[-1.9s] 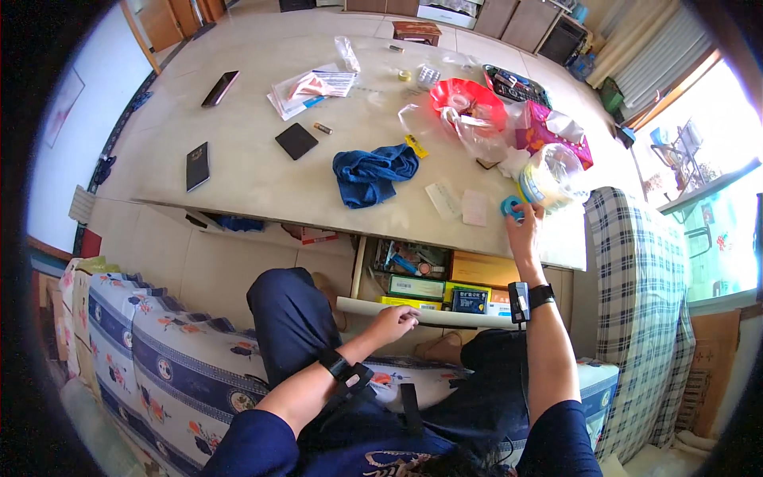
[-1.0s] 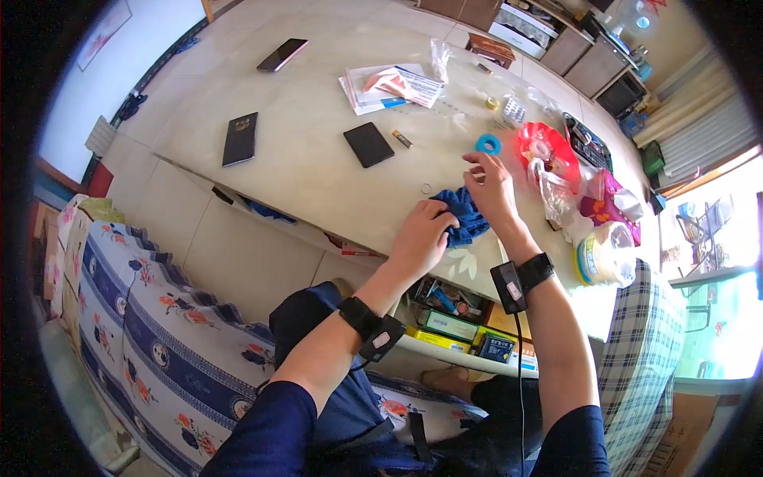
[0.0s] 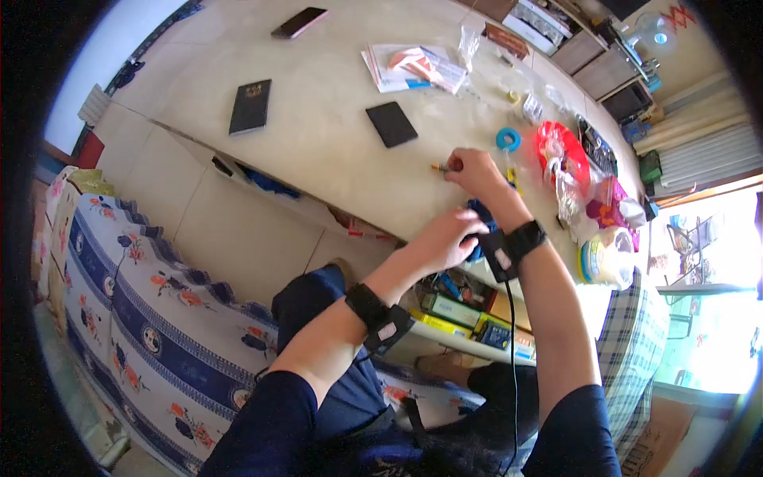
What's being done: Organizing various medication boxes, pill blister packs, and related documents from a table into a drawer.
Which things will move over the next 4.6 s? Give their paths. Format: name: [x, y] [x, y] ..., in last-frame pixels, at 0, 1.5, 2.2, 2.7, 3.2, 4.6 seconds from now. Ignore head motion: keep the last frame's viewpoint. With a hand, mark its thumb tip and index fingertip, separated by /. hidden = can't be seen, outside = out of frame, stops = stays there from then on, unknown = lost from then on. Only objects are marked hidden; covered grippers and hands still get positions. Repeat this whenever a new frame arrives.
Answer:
blue cloth: [479, 224] [481, 225] [481, 225] [484, 199] [398, 172] [398, 172]
small battery: [440, 168] [473, 170] hidden hidden hidden hidden
flat black rectangular case: [391, 124] [391, 124] [391, 124] [391, 124] [385, 113] [433, 272]
left hand: [470, 244]/[482, 227] [435, 193]/[441, 193] [444, 194]/[450, 193] [438, 196]/[444, 194] [400, 162]/[410, 155] [408, 164]/[421, 162]
right hand: [448, 175]/[453, 165] [469, 187]/[478, 179] [478, 285]/[479, 282] [451, 213]/[471, 184] [396, 135]/[408, 116] [437, 275]/[446, 272]

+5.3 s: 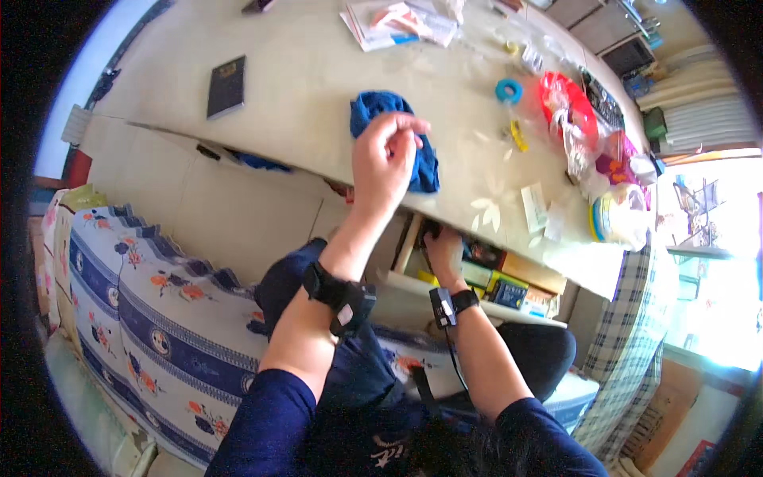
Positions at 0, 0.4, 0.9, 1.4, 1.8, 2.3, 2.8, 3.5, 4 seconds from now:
blue cloth: [399, 137] [399, 137] [399, 137] [393, 112] [436, 106] [457, 96] stops
pink cleaning cloth: [396, 18] [396, 18] [396, 18] [396, 18] [396, 18] [401, 18] [376, 87] [360, 99] [385, 128]
printed leaflet with blue edge: [434, 26] [434, 26] [434, 26] [434, 26] [434, 26] [434, 26] [434, 26] [425, 16] [399, 9]
left hand: [411, 131]/[425, 130] [421, 136]/[433, 137] [418, 135]/[429, 136] [396, 128]/[406, 126] [399, 131]/[411, 130] [410, 138]/[422, 135] [401, 119]/[385, 103] [405, 136]/[391, 102] [378, 115]/[372, 98]
right hand: [429, 234]/[443, 222] [429, 233]/[444, 218] [428, 244]/[437, 244] [378, 144]/[370, 111] [441, 85]/[429, 67] [411, 45]/[409, 25] [418, 75]/[414, 79] [405, 52]/[380, 28] [429, 37]/[408, 25]

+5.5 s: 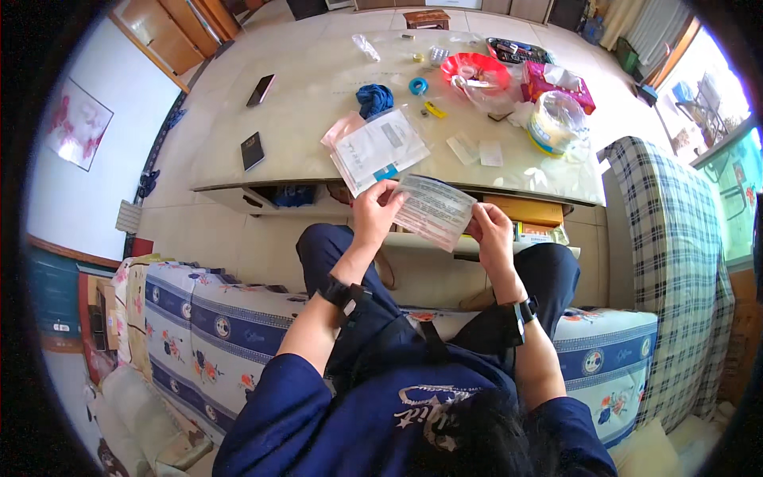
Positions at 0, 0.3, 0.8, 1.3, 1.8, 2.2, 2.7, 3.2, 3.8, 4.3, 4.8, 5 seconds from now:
printed leaflet with blue edge: [433, 211] [427, 228] [440, 243] [396, 217] [406, 223] [406, 224] [408, 223] [400, 229] [425, 239] [426, 238] [482, 159] [462, 143]
left hand: [405, 197]/[401, 187] [394, 206]/[393, 196] [391, 252]/[390, 256] [360, 184]/[359, 183] [388, 209]/[379, 177] [388, 210]/[377, 178] [389, 212]/[379, 180] [373, 214]/[419, 209] [368, 214]/[412, 221] [386, 222]/[405, 225] [362, 168]/[349, 148] [357, 159]/[345, 136]
right hand: [477, 204]/[472, 207] [462, 229]/[453, 228] [481, 220]/[473, 218] [422, 257]/[418, 238] [433, 243]/[424, 243] [436, 242]/[427, 241] [437, 242]/[428, 241] [414, 260]/[399, 241] [447, 234]/[466, 205] [448, 232]/[459, 211] [508, 165]/[520, 143] [472, 159]/[478, 133]

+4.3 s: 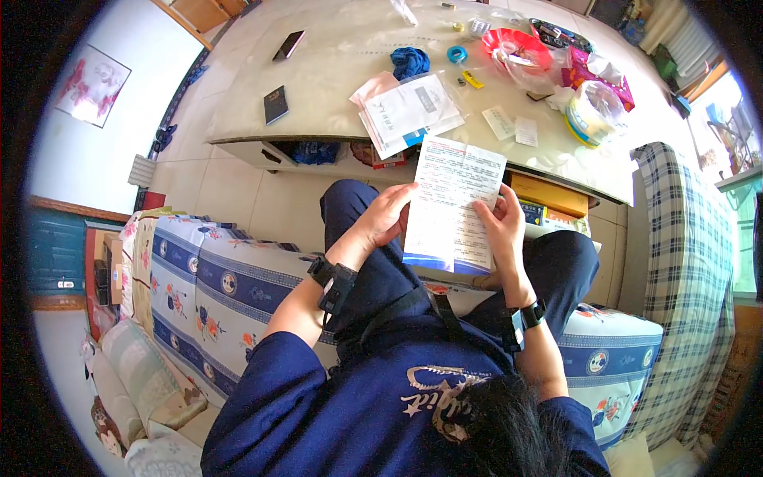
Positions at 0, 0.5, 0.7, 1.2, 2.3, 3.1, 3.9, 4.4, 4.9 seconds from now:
printed leaflet with blue edge: [454, 205] [518, 137] [501, 121] [500, 113] [446, 125] [473, 123] hidden hidden hidden
white manuals with clear plastic sleeve: [410, 113] [412, 110] [408, 113] [397, 93] [402, 107] [423, 118] [443, 193] [455, 190] [466, 203]
left hand: [412, 184]/[431, 190] [390, 127]/[378, 106] [385, 118]/[374, 94] [355, 96]/[353, 93] [373, 116]/[367, 114] [400, 150]/[411, 133] [424, 149]/[428, 144] [449, 178]/[452, 173] [378, 118]/[379, 95]
right hand: [475, 203]/[488, 183] [541, 144]/[556, 123] [506, 132]/[515, 106] [515, 111]/[517, 95] [446, 121]/[455, 107] [479, 107]/[484, 98] [469, 199]/[469, 184] [479, 191]/[476, 185] [484, 212]/[478, 205]

